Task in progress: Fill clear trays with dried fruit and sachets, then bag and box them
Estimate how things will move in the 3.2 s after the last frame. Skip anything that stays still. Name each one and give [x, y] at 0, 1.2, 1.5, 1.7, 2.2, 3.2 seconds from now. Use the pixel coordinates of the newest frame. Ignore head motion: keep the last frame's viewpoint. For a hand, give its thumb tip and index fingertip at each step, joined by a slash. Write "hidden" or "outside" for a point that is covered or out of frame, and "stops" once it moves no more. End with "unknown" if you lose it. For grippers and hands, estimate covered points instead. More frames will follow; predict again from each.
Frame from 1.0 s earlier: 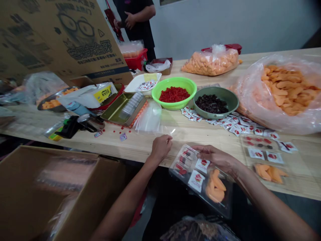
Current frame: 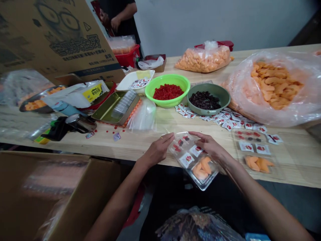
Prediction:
clear tray filled with dried fruit and sachets: [194, 161] [184, 150] [181, 143] [180, 146] [175, 143] [177, 135]
clear plastic bag: [176, 139] [179, 137] [179, 132] [179, 137] [174, 134] [177, 134]
left hand: [164, 147]/[177, 137] [194, 174]/[190, 156] [189, 162]/[186, 146] [190, 168]/[187, 151] [180, 163]/[178, 154] [176, 153]/[179, 153]
right hand: [194, 146]/[188, 133] [186, 143]/[184, 139] [190, 151]/[184, 149] [191, 154]/[185, 154] [178, 155]/[173, 153] [190, 163]/[182, 162]

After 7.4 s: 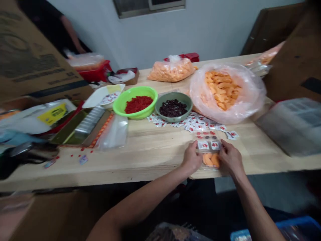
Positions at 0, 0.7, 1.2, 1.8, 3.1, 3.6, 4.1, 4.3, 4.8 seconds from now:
clear tray filled with dried fruit and sachets: [209, 149] [159, 151] [156, 146] stops
clear plastic tray lid: hidden hidden hidden [298, 133] [156, 152] [156, 154] [153, 151] [154, 153] [143, 151]
spare clear plastic lid: hidden hidden hidden [298, 135] [161, 153] [161, 155] [159, 154] [160, 157] [248, 158]
right hand: [221, 147]/[220, 141] [167, 150]/[170, 140] [253, 155]/[260, 143] [297, 152]/[295, 146] [163, 153]/[159, 135] [162, 156]/[160, 134] [161, 156]/[159, 135] [157, 159]/[158, 136] [239, 148]/[253, 141]

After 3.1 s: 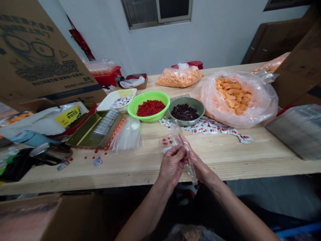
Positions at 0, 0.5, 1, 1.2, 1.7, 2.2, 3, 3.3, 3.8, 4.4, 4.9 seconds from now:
clear tray filled with dried fruit and sachets: [169, 144] [169, 144] [169, 144] [169, 144] [169, 144] [174, 153] [171, 148] stops
clear plastic bag: hidden hidden hidden hidden hidden hidden hidden [128, 140] [133, 139] [135, 140] [142, 139]
clear plastic tray lid: [183, 151] [185, 153] [181, 151] [182, 152] [168, 151] [174, 152] [172, 147] stops
spare clear plastic lid: [186, 153] [189, 155] [186, 154] [187, 156] [264, 160] hidden hidden hidden hidden hidden hidden
right hand: [189, 153]/[181, 136] [190, 155]/[182, 135] [189, 156]/[181, 136] [185, 158]/[180, 137] [255, 150]/[267, 143] [184, 157]/[183, 145] [175, 154]/[176, 142] [176, 154]/[176, 143] [152, 158]/[143, 151] [153, 155]/[145, 145] [163, 150]/[153, 141]

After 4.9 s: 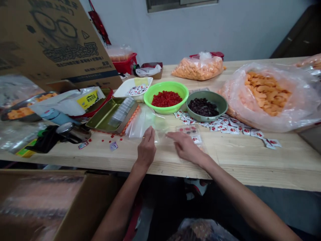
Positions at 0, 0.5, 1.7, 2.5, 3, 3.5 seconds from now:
clear tray filled with dried fruit and sachets: [191, 137] [188, 144] [202, 168] [187, 160] [184, 157] [186, 141]
clear plastic bag: [160, 129] [171, 133] [173, 141] [178, 146] [176, 142] [186, 140]
clear plastic tray lid: [191, 136] [188, 143] [202, 166] [187, 159] [184, 155] [186, 140]
left hand: [151, 140]/[157, 129] [179, 152]/[184, 146] [169, 153]/[182, 141] [184, 172]/[186, 150] [193, 181]/[186, 154] [179, 157]/[180, 161]
right hand: [180, 142]/[171, 132] [192, 136]/[193, 137] [196, 151]/[192, 147] [189, 144]/[188, 140] [187, 149]/[182, 143] [191, 171]/[189, 173]

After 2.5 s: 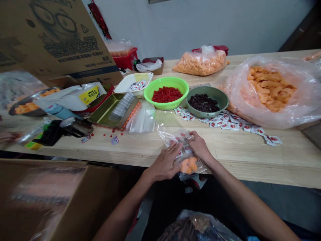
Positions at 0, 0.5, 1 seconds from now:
clear tray filled with dried fruit and sachets: [185, 155] [182, 152] [184, 137]
clear plastic bag: [177, 141] [175, 137] [184, 135]
clear plastic tray lid: [185, 154] [182, 150] [184, 136]
left hand: [182, 166]/[184, 145] [190, 175]/[184, 149] [178, 152]/[179, 155]
right hand: [188, 140]/[187, 136] [185, 144]/[181, 139] [189, 165]/[186, 167]

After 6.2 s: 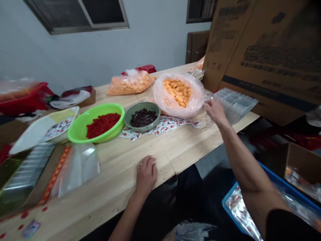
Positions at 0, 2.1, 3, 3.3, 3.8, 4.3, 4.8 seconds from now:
nested empty clear trays: [209, 110] [147, 170] [127, 173] [131, 170] [132, 170] [133, 171] [136, 157]
empty clear tray: hidden hidden hidden hidden hidden [80, 204] [100, 187]
left hand: [151, 165]/[153, 161] [127, 170]/[130, 162] [122, 171]/[126, 167] [127, 167]/[129, 165] [128, 166]/[132, 166] [126, 168]/[130, 171] [106, 179]/[107, 178]
right hand: [207, 105]/[205, 104] [156, 159]/[155, 146] [123, 174]/[123, 167] [125, 174]/[126, 166] [126, 173]/[129, 166] [134, 173]/[132, 164] [148, 162]/[146, 158]

